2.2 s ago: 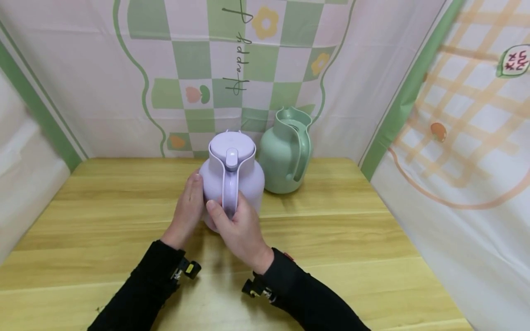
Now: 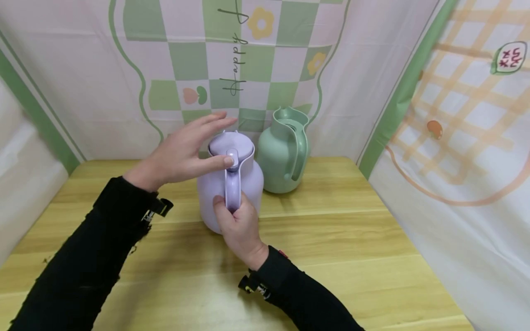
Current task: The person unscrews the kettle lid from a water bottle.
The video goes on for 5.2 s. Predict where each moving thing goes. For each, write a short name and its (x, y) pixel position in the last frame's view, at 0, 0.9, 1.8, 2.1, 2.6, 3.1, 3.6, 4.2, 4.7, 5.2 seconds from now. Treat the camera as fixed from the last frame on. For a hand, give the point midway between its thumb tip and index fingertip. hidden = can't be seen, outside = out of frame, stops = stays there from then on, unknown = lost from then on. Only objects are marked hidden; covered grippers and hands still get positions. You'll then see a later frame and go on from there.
left hand: (246, 141) (254, 156) stops

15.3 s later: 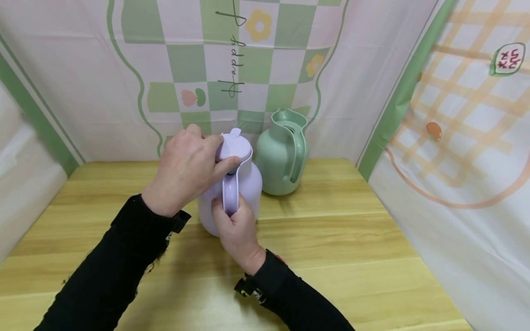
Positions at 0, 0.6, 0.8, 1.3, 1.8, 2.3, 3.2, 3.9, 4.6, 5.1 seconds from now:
left hand: (237, 157) (236, 155) (236, 156) (250, 147) (251, 149) (251, 150) (249, 150) (247, 149) stops

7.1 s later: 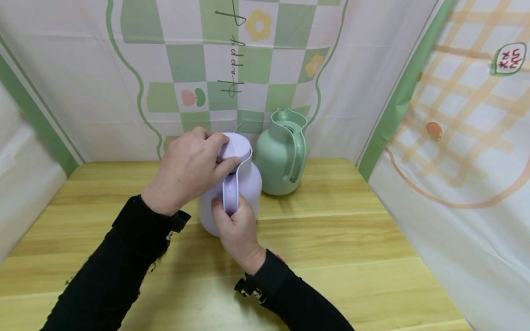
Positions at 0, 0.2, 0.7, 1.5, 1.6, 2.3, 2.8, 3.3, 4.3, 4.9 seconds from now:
left hand: (241, 154) (241, 155) (241, 151) (248, 147) (249, 148) (249, 148) (250, 148) (252, 151) (251, 155) (247, 154)

